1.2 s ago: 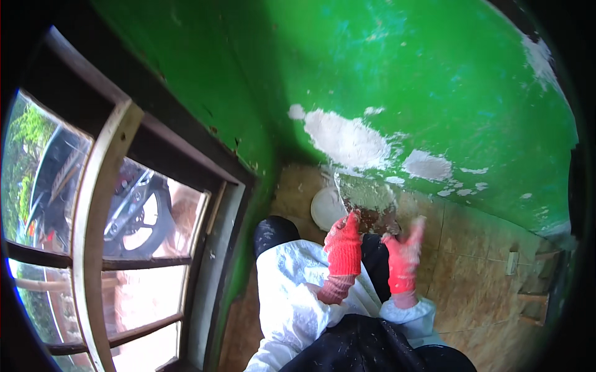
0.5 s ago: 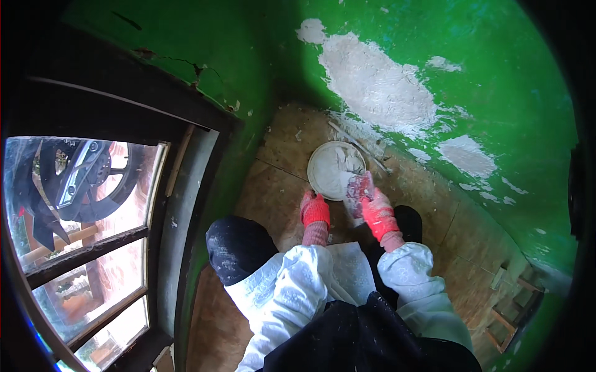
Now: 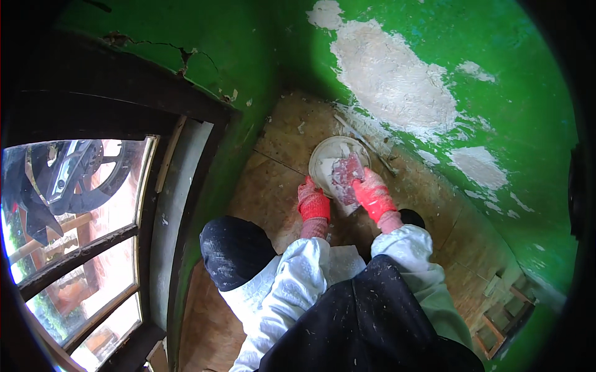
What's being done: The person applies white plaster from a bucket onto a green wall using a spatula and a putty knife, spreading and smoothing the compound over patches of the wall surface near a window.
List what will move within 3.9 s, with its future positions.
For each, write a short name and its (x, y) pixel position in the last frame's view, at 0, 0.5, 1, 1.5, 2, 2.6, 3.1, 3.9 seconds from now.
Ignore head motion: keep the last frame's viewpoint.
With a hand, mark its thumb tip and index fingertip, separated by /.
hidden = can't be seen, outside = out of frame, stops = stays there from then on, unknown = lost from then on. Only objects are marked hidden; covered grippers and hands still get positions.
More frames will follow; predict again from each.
red plaster-covered spatula: (346, 181) (355, 152) (339, 145) (355, 165) (383, 186) (351, 195) (358, 186) (371, 194)
right hand: (356, 180)/(362, 174) (362, 146)/(362, 138) (342, 140)/(339, 137) (357, 153)/(356, 145) (387, 177)/(388, 171) (363, 188)/(369, 181) (369, 185)/(371, 178) (376, 191)/(377, 185)

